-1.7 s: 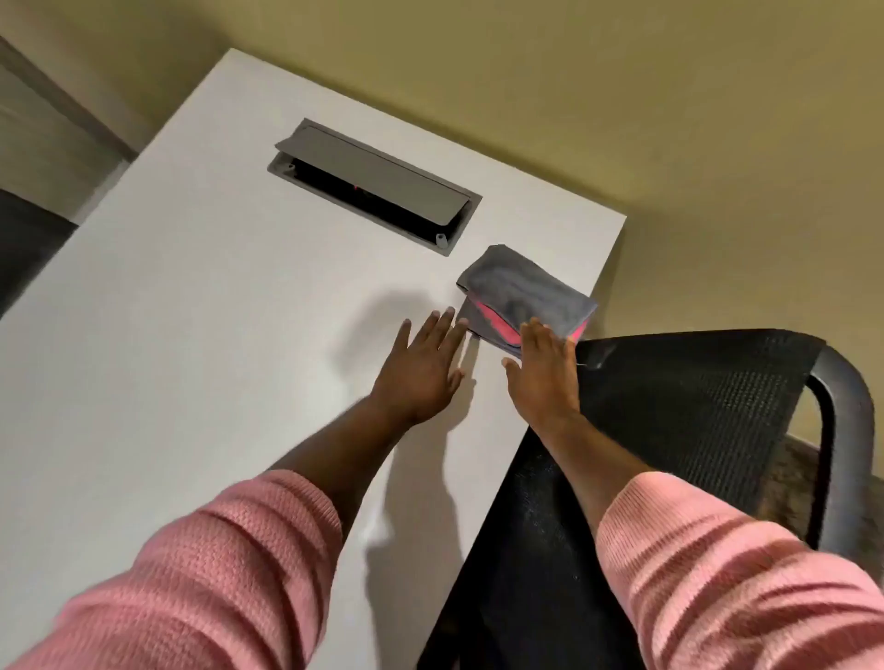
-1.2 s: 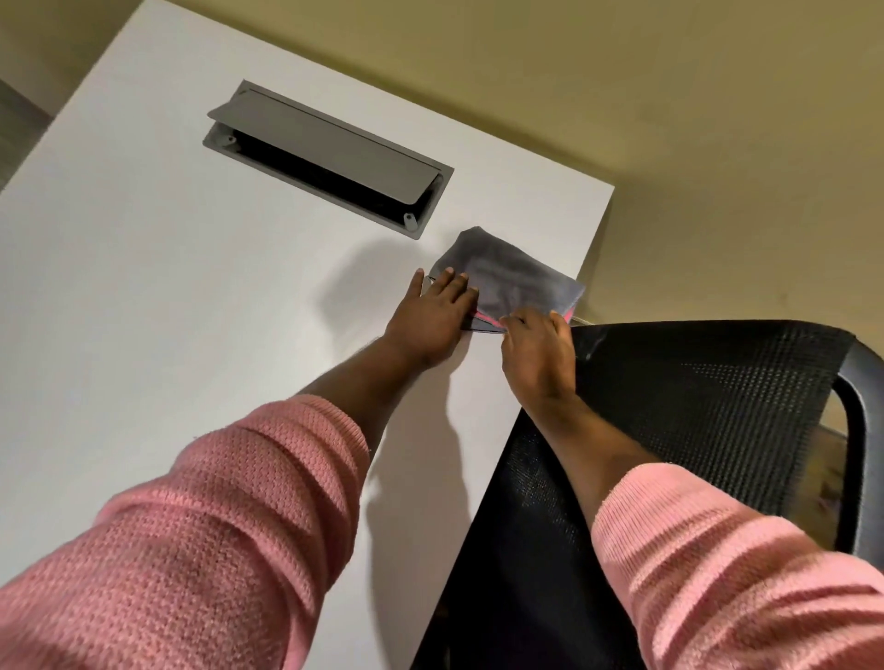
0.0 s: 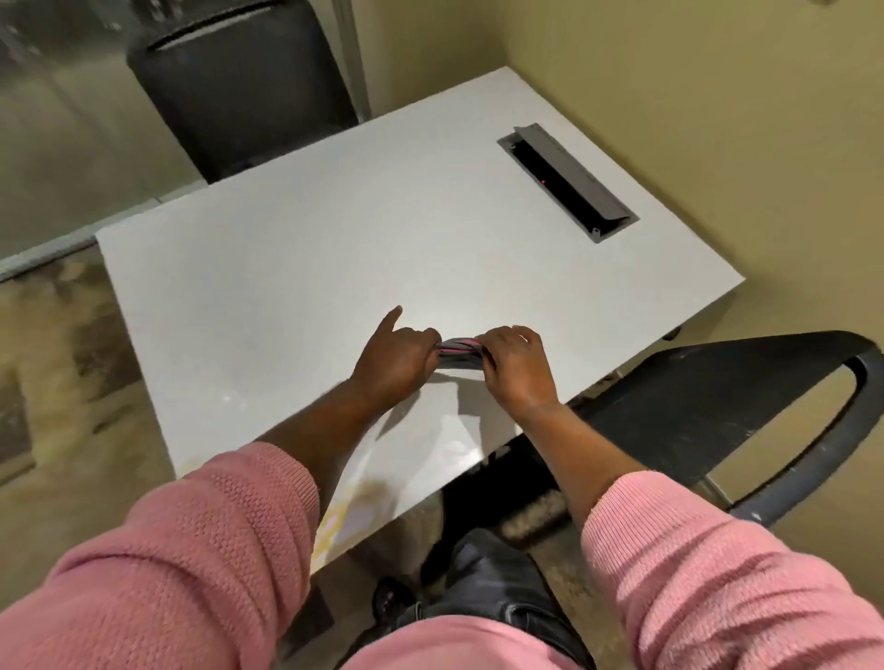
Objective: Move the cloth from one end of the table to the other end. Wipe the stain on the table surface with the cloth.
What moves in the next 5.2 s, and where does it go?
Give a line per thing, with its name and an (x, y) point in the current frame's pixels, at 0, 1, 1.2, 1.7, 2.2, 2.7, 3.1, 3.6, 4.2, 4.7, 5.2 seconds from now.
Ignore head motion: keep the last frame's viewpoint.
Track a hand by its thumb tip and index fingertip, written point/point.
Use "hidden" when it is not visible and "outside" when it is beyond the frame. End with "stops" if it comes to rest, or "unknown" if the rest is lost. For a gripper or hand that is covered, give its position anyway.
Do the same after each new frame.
gray and pink cloth: (460, 352) (279, 558) (305, 551) (324, 537) (331, 493) (360, 504) (362, 502) (372, 477) (384, 472) (369, 438) (361, 436)
left hand: (426, 348)/(421, 355) (281, 602)/(278, 592) (331, 595)/(321, 583) (371, 542)/(334, 508) (368, 487)/(335, 461) (396, 492)/(356, 476) (408, 507)/(392, 470) (391, 444)/(360, 431) (406, 442)/(374, 428) (399, 423)/(369, 404) (374, 492)/(323, 484)
right hand: (489, 359)/(477, 350) (334, 541)/(315, 538) (372, 541)/(351, 538) (395, 449)/(383, 423) (406, 434)/(392, 404) (409, 432)/(391, 404) (421, 422)/(394, 405) (417, 420)/(393, 403) (414, 420)/(391, 400) (413, 417)/(394, 394) (355, 452)/(346, 419)

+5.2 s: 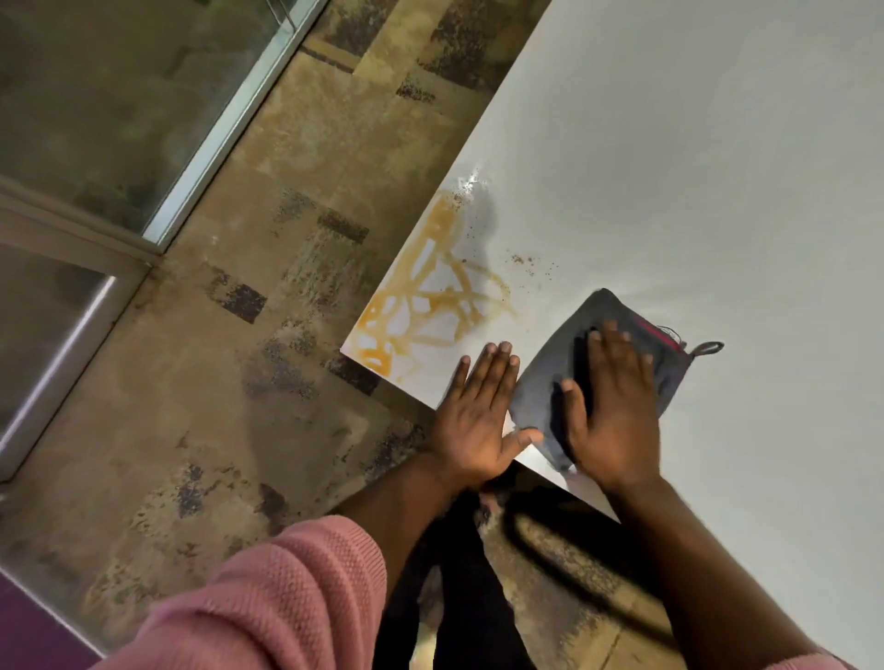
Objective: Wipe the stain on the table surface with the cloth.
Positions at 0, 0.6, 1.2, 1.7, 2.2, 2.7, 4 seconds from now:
gray and pink cloth: (599, 377) (594, 332) (578, 316) (553, 296) (559, 302) (574, 258) (497, 255)
left hand: (535, 427)/(506, 357) (533, 438)/(507, 357) (530, 409)/(494, 347) (529, 395)/(482, 349) (532, 398)/(482, 350) stops
right hand: (570, 378)/(598, 337) (537, 349)/(559, 296) (536, 341)/(535, 289) (504, 276)/(522, 223) (504, 289)/(526, 236) (527, 257)/(553, 199) (463, 268)/(450, 217)

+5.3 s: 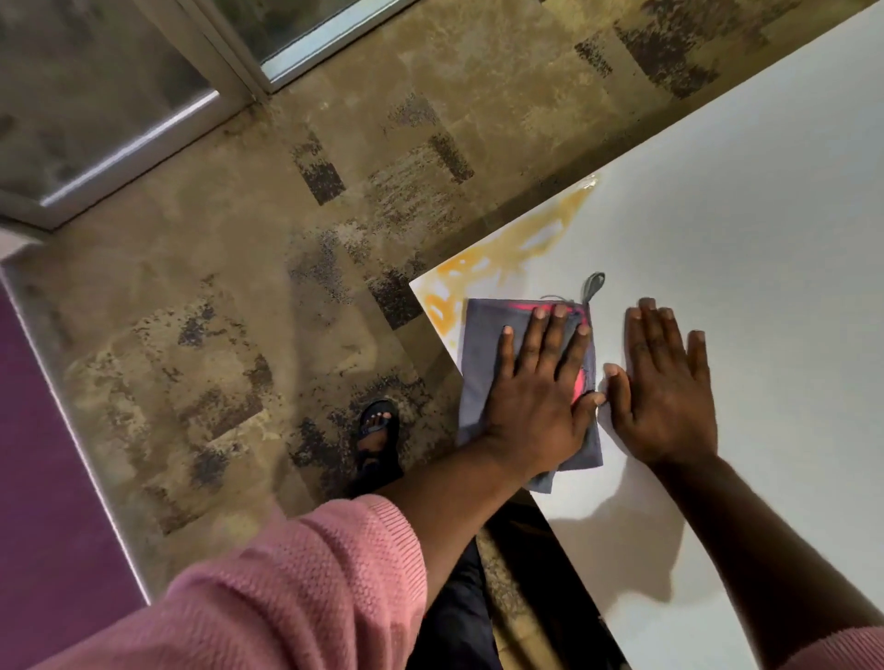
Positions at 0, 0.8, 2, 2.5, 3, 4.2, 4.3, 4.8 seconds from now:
gray and pink cloth: (529, 387) (479, 321) (503, 329) (539, 296) (589, 210) (525, 260) (512, 267) (556, 229)
left hand: (590, 391)/(573, 324) (505, 329)/(503, 274) (541, 351)/(540, 290) (568, 327)/(575, 269) (623, 233)/(633, 175) (561, 225)/(530, 179) (548, 232)/(519, 195) (597, 175)/(576, 150)
right hand: (620, 367)/(641, 315) (598, 357)/(631, 306) (597, 357)/(627, 308) (595, 357)/(623, 310) (596, 358)/(628, 307) (598, 360)/(630, 309) (608, 349)/(638, 302) (578, 322)/(618, 275)

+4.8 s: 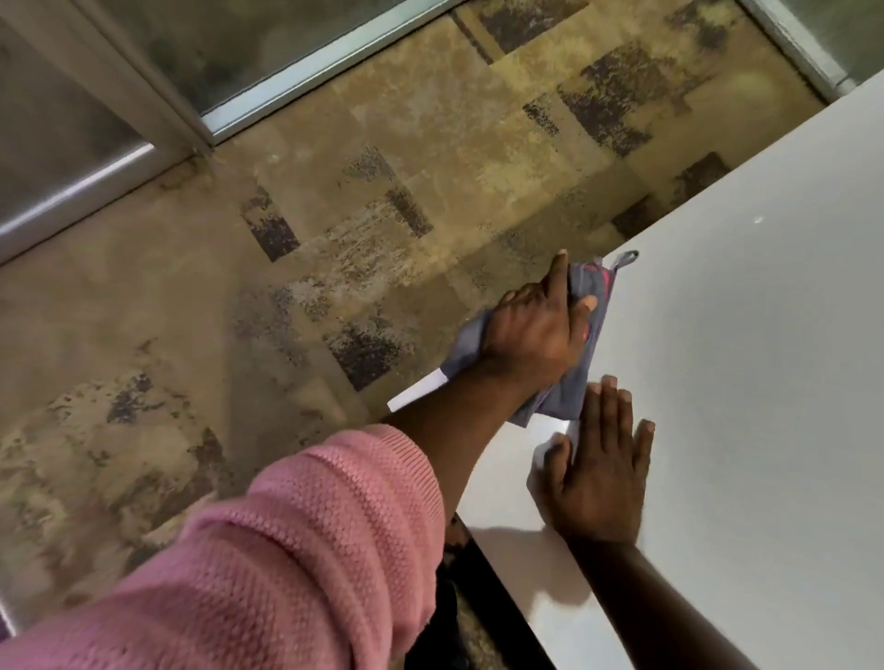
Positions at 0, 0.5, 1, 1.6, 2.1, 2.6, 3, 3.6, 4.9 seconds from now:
gray and pink cloth: (537, 340) (496, 372) (439, 413) (432, 418) (435, 444) (449, 478) (462, 463) (493, 502) (440, 405)
left hand: (577, 291)/(552, 260) (526, 327)/(521, 304) (446, 365)/(442, 366) (417, 381)/(415, 357) (443, 460)/(399, 436) (445, 493)/(448, 500) (433, 440)/(391, 411) (459, 472)/(423, 437) (443, 374)/(428, 325)

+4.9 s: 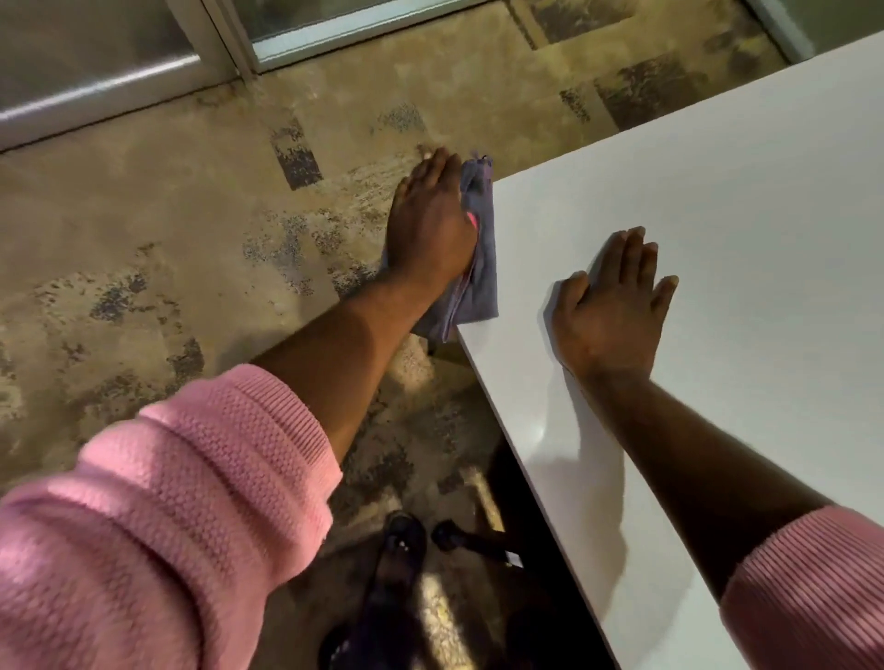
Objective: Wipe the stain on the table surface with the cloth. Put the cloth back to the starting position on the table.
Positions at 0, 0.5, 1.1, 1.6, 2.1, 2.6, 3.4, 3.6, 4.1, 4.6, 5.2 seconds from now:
gray and pink cloth: (453, 249) (546, 222) (574, 250) (583, 239) (610, 376) (600, 387) (598, 389) (606, 395) (800, 472) outside hidden
left hand: (462, 205)/(455, 154) (610, 194)/(619, 144) (645, 211)/(662, 191) (529, 206)/(566, 192) (579, 285)/(630, 263) (581, 350)/(623, 351) (588, 339)/(590, 347) (614, 338)/(617, 349) (773, 477)/outside unknown
right hand: (586, 277)/(627, 237) (615, 257)/(655, 224) (623, 255)/(678, 217) (525, 225)/(576, 201) (570, 340)/(632, 345) (617, 421)/(643, 410) (591, 449)/(612, 431) (596, 464)/(618, 442) (826, 582)/(844, 543) unknown

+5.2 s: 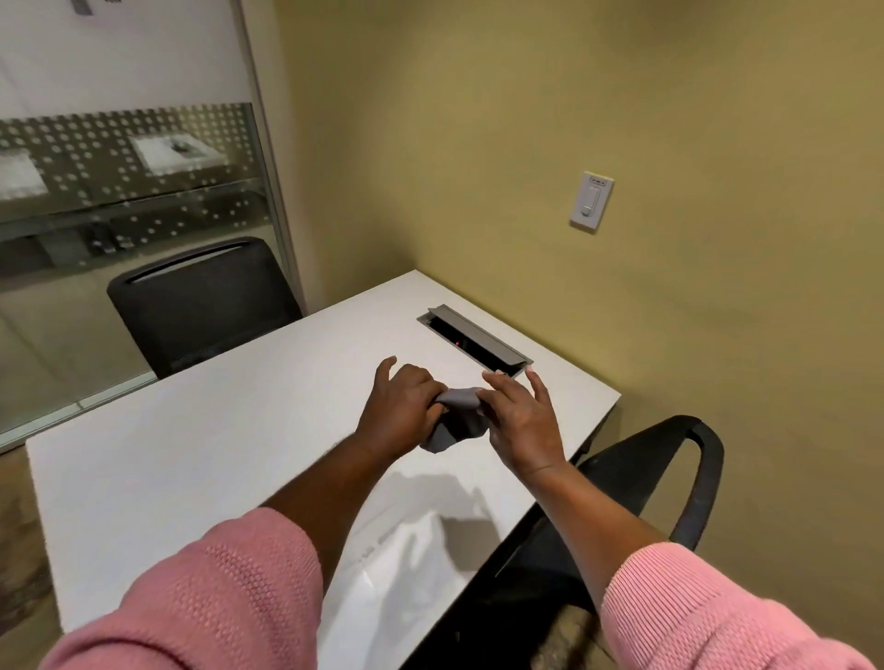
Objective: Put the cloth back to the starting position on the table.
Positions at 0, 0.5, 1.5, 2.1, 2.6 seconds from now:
gray and pink cloth: (457, 417) (517, 392) (543, 402) stops
left hand: (440, 399)/(444, 395) (495, 378)/(503, 376) (522, 386)/(536, 381) (539, 385)/(547, 376) (549, 409)/(548, 391)
right hand: (496, 418)/(487, 396) (544, 392)/(540, 381) (575, 406)/(568, 395) (574, 409)/(569, 399) (551, 415)/(563, 394)

